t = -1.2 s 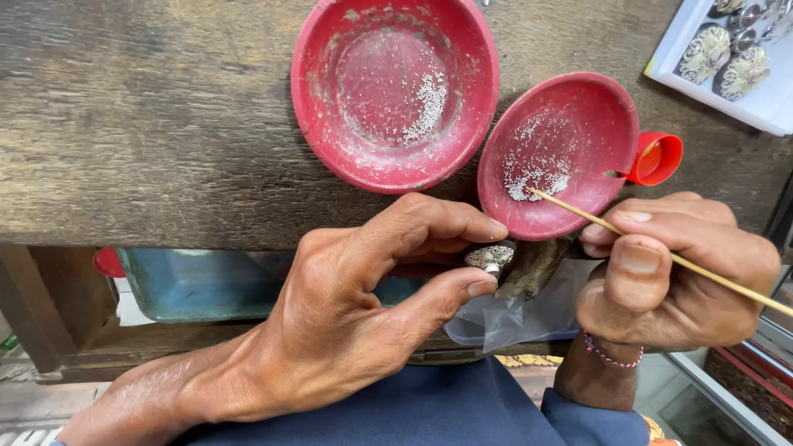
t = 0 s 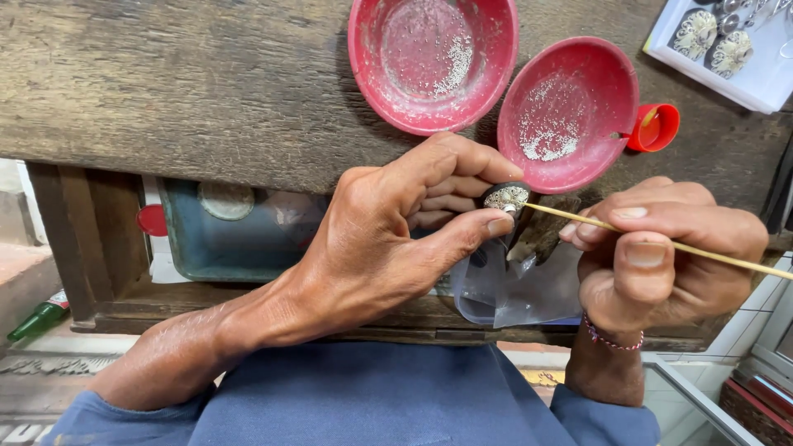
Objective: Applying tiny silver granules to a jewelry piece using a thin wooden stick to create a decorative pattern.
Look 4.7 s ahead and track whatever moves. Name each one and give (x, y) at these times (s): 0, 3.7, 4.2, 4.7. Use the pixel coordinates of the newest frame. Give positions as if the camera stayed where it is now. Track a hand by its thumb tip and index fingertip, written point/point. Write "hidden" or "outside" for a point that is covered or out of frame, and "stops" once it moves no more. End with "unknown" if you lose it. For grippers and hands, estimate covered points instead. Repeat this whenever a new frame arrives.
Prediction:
left hand: (511, 224)/(512, 182) (503, 234)/(510, 175) (502, 238)/(513, 171) (500, 249)/(514, 177)

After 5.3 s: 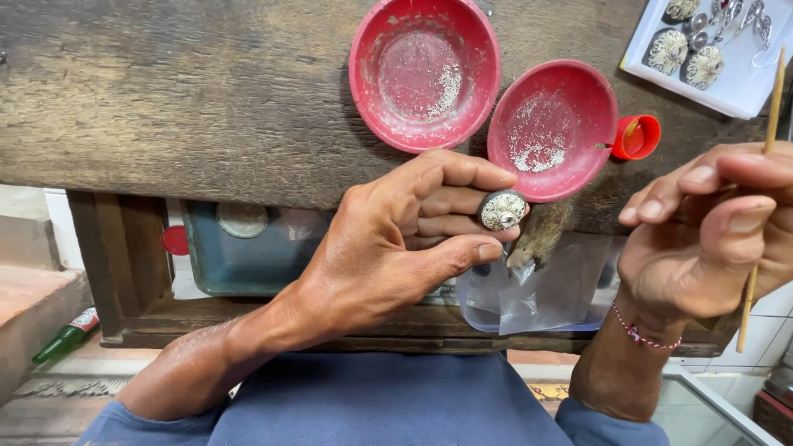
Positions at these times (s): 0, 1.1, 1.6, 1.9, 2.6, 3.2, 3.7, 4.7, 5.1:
thin wooden stick: (762, 198) (745, 202) (764, 197) (776, 194) outside (784, 184) (775, 183) (765, 178) (760, 175)
left hand: (498, 254)/(505, 185) (507, 259)/(508, 196) (502, 242)/(515, 196) (504, 238)/(518, 191) stops
right hand: (754, 201)/(727, 168) (725, 190)/(716, 156) (770, 181)/(709, 172) (782, 199)/(731, 145) outside/(771, 160) (750, 149)/(737, 149) stops

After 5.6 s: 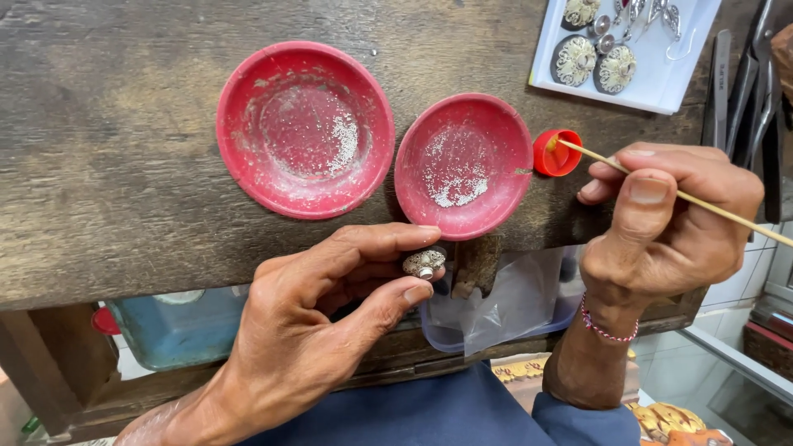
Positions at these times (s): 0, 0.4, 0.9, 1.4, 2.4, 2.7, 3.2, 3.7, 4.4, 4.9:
domed silver filigree jewelry piece: (424, 263) (418, 263) (408, 272) (409, 272) (409, 270) stops
thin wooden stick: (675, 192) (675, 204) (592, 283) (574, 289) (565, 284) (563, 284) (563, 275) (559, 272) (559, 265) (563, 265)
right hand: (656, 167)/(649, 164) (683, 193)/(664, 178) (590, 280)/(575, 257) (538, 279)/(531, 260) (536, 273)/(525, 254) (532, 274)/(523, 252) (528, 263)/(516, 250) (529, 264)/(520, 247) (533, 256)/(522, 241) (536, 256)/(517, 241)

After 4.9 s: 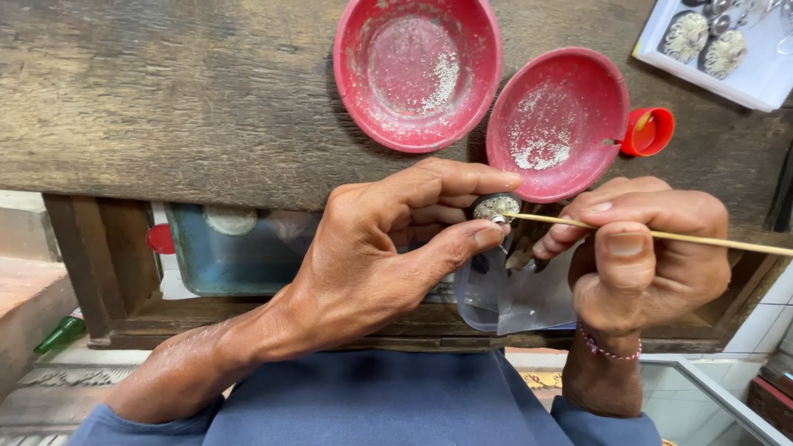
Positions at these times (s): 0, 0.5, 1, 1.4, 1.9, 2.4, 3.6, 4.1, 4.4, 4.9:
thin wooden stick: (649, 233) (683, 220) (664, 208) (661, 209) (660, 208) (659, 209) (657, 248) (653, 239) stops
right hand: (624, 219)/(597, 208) (668, 202)/(644, 192) (634, 178)/(616, 181) (628, 182)/(611, 180) (625, 181)/(609, 179) (624, 182)/(607, 180) (633, 231)/(615, 221) (623, 221)/(608, 218) stops

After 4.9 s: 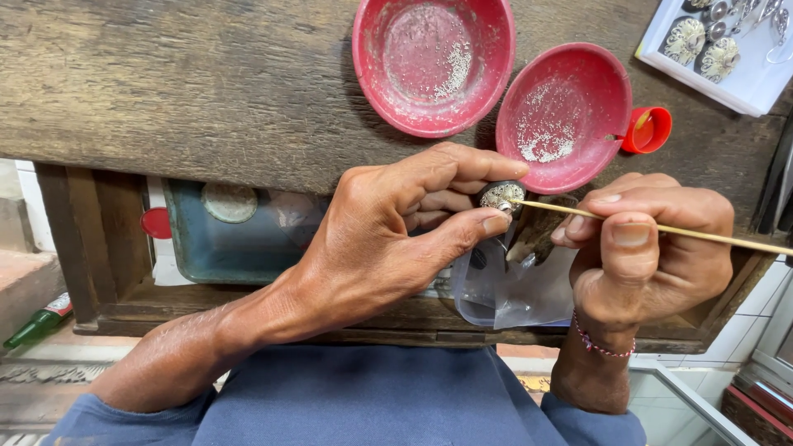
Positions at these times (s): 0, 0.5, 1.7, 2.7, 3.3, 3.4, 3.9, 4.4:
thin wooden stick: (652, 227) (652, 226) (647, 229) (676, 222) (779, 192) (778, 191) (777, 191) (670, 240)
left hand: (508, 220)/(526, 172) (507, 219)/(524, 171) (506, 219)/(523, 170) (509, 219)/(528, 170) (502, 216)/(515, 164) (501, 215)/(513, 163) (501, 216)/(508, 168) (506, 215)/(514, 166)
right hand: (630, 210)/(614, 207) (630, 211)/(613, 207) (625, 211)/(611, 210) (686, 205)/(657, 200) (748, 149)/(728, 155) (749, 145)/(728, 154) (758, 151)/(736, 156) (667, 231)/(663, 222)

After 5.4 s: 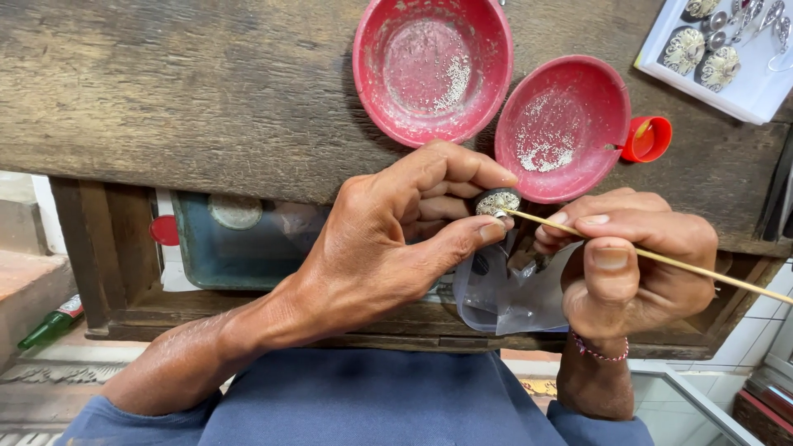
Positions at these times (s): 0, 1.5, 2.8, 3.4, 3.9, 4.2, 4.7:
thin wooden stick: (648, 254) (652, 251) (679, 207) (673, 209) (672, 210) (684, 217) (658, 267)
right hand: (610, 234)/(596, 221) (626, 232)/(596, 226) (652, 178)/(637, 185) (644, 179)/(630, 187) (643, 177)/(626, 184) (660, 192)/(647, 191) (634, 248)/(614, 233)

